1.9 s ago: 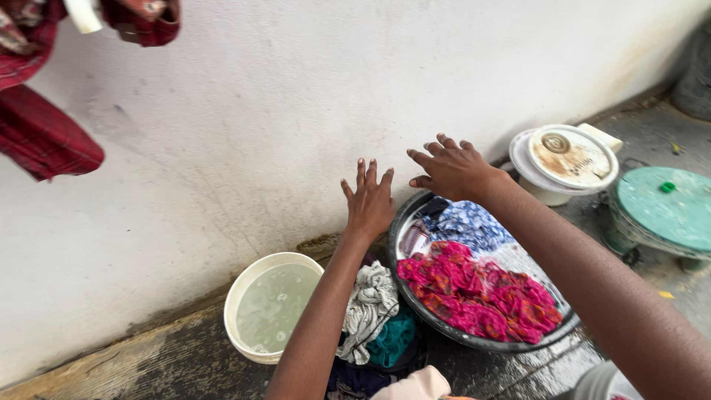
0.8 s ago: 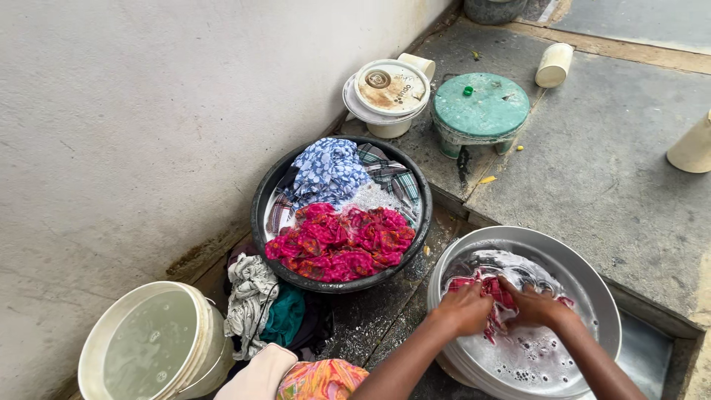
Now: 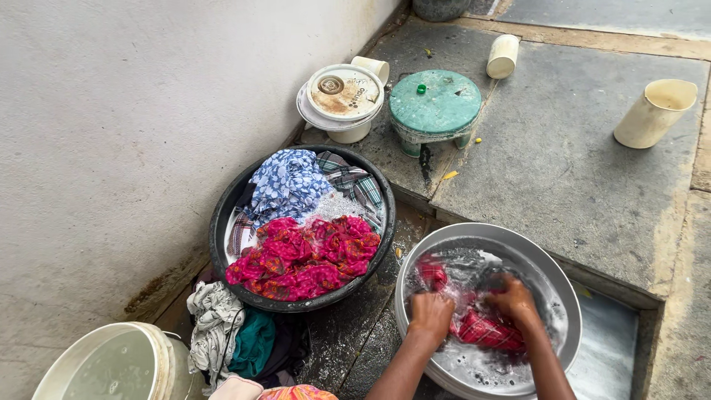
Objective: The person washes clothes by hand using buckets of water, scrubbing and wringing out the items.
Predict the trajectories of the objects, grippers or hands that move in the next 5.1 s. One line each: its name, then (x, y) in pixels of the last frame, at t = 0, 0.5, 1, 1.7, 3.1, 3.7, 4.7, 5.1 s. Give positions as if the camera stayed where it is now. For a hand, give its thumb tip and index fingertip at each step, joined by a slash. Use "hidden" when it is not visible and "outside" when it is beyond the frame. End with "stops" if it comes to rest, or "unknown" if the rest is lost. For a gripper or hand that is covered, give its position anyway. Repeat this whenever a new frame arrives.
red plaid garment with pale pink lining: (475, 316) (495, 311) (463, 311) (486, 314) (455, 319) (467, 310) (465, 305) (462, 312)
left hand: (444, 319)/(439, 315) (451, 357)/(476, 315) (447, 342)/(444, 322) (468, 302)/(475, 266) (428, 313)/(421, 316) (439, 316)/(451, 295) (431, 286)/(435, 273) (437, 300)/(442, 288)
right hand: (488, 293)/(497, 275) (532, 288)/(540, 263) (489, 304)/(498, 301) (538, 266)/(522, 263) (483, 296)/(476, 294) (502, 286)/(500, 277) (512, 274)/(510, 279) (495, 277)/(491, 288)

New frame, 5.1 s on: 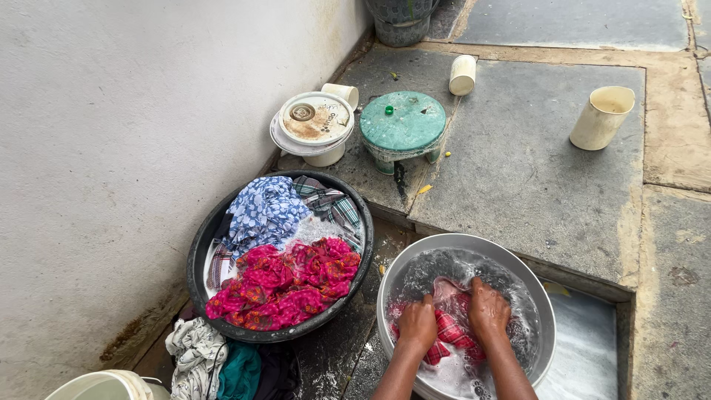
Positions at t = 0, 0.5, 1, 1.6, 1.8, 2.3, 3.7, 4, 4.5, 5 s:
red plaid garment with pale pink lining: (449, 324) (456, 324) (470, 319) (513, 266) (469, 256) (454, 244) (481, 297) (450, 285) (360, 228) (248, 237)
left hand: (424, 315)/(427, 302) (413, 293)/(417, 282) (477, 271)/(480, 256) (500, 197)/(513, 187) (425, 184)/(436, 169) (363, 270)/(402, 269) (456, 287)/(454, 294) (437, 276)/(439, 271) (301, 214)/(315, 208) (182, 244)/(198, 243)
right hand: (477, 286)/(475, 297) (504, 288)/(506, 278) (503, 262)/(501, 242) (437, 300)/(486, 264) (457, 259)/(496, 228) (461, 221)/(466, 191) (489, 293)/(496, 292) (463, 264)/(456, 268) (387, 198)/(369, 200) (268, 202)/(261, 208)

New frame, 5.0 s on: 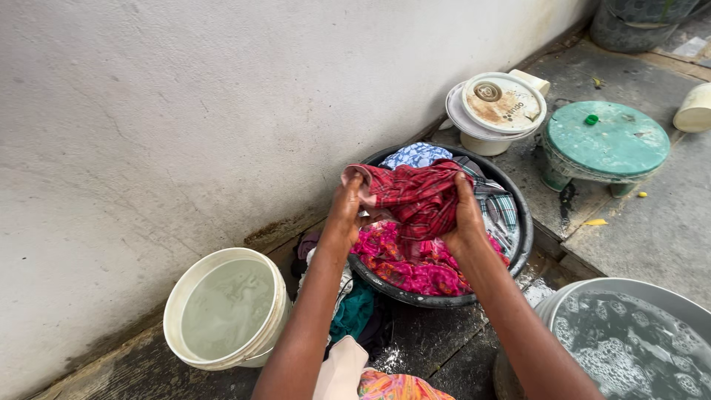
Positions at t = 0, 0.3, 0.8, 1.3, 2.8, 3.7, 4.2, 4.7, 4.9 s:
red plaid garment with pale pink lining: (417, 196) (314, 201) (195, 244) (206, 290) (263, 310) (248, 309) (255, 318) (248, 315) (247, 317)
left hand: (358, 177)/(365, 181) (246, 177)/(256, 176) (107, 195)/(114, 189) (190, 276)/(176, 254) (253, 343)/(251, 341) (234, 324)/(231, 308) (225, 311)/(224, 304) (233, 323)/(224, 306) (244, 333)/(246, 330)
right hand: (459, 172)/(440, 174) (353, 172)/(335, 180) (203, 253)/(228, 223) (215, 240)/(212, 237) (288, 324)/(289, 315) (266, 296)/(257, 285) (259, 289)/(253, 280) (261, 294)/(254, 280) (271, 302)/(267, 293)

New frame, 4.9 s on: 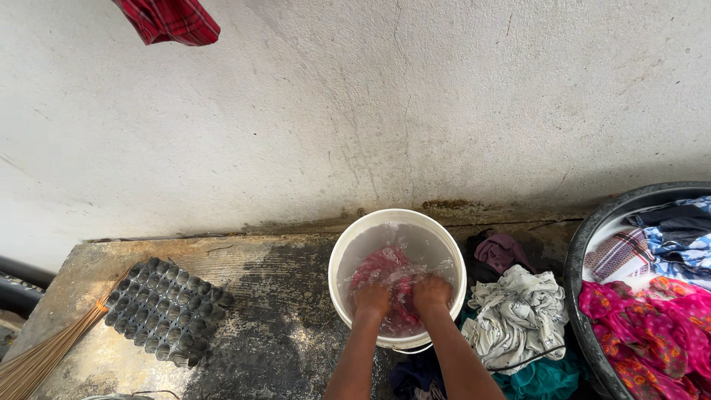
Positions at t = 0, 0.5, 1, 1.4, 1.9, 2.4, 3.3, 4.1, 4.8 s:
red plaid garment with pale pink lining: (391, 283) (398, 289) (395, 271) (374, 228) (385, 195) (382, 206) (379, 220) (367, 220) (336, 205)
left hand: (382, 297)/(383, 294) (368, 262)/(366, 259) (368, 198)/(373, 201) (403, 279)/(350, 219) (370, 225)/(344, 202) (370, 199)/(361, 172) (374, 238)/(359, 196) (393, 242)/(422, 228) (333, 183)/(293, 156)
right hand: (421, 285)/(419, 273) (421, 253)/(422, 249) (372, 238)/(393, 184) (374, 193)/(375, 159) (413, 159)/(434, 124) (456, 225)/(462, 220) (400, 205)/(356, 215) (389, 190)/(373, 208) (356, 221)/(354, 236)

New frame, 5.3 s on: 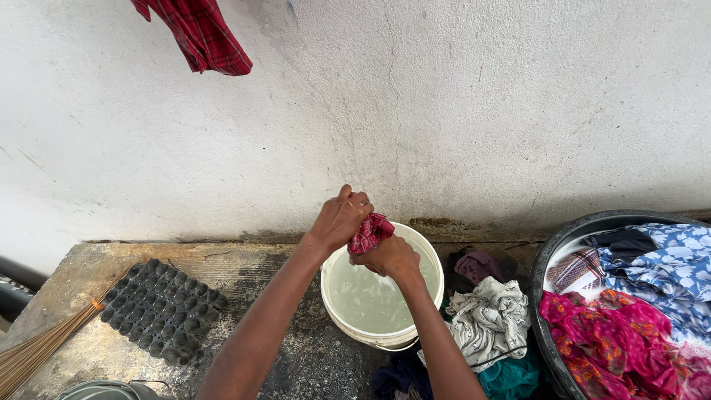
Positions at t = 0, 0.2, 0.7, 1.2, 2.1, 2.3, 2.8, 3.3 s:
red plaid garment with pale pink lining: (370, 233) (378, 236) (373, 241) (363, 240) (339, 211) (348, 199) (360, 187) (395, 108)
left hand: (358, 215)/(364, 213) (363, 219)/(362, 218) (359, 238)/(357, 236) (368, 238)/(357, 231) (315, 180)/(330, 179) (327, 158)/(354, 146) (276, 127)/(292, 122) (296, 227)/(336, 275)
right hand: (350, 265)/(374, 263) (365, 263)/(386, 254) (390, 249)/(389, 235) (388, 245)/(391, 234) (358, 258)/(377, 191) (364, 202)/(392, 154) (437, 146)/(443, 110) outside

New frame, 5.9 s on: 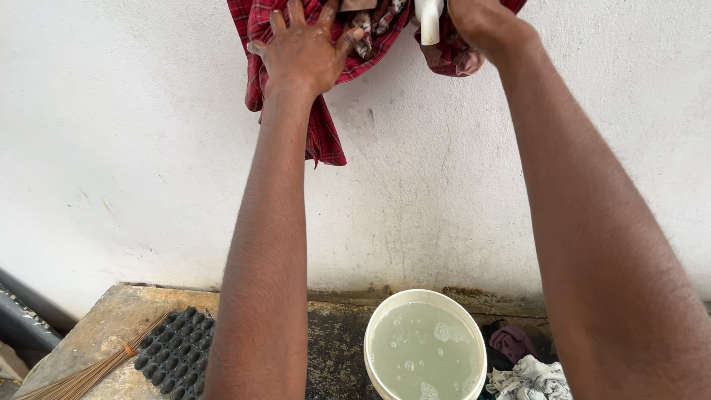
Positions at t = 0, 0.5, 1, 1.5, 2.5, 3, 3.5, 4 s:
red plaid garment with pale pink lining: (291, 44) (280, 48) (290, 62) (290, 62) hidden hidden hidden hidden
left hand: (357, 37)/outside (349, 49)/(327, 3) (328, 98)/(308, 56) (432, 232)/(432, 206) outside/(581, 377) (577, 387)/(572, 358) outside outside
right hand: outside (422, 15)/outside (505, 128)/(513, 104) (651, 235)/(654, 235) outside outside outside outside

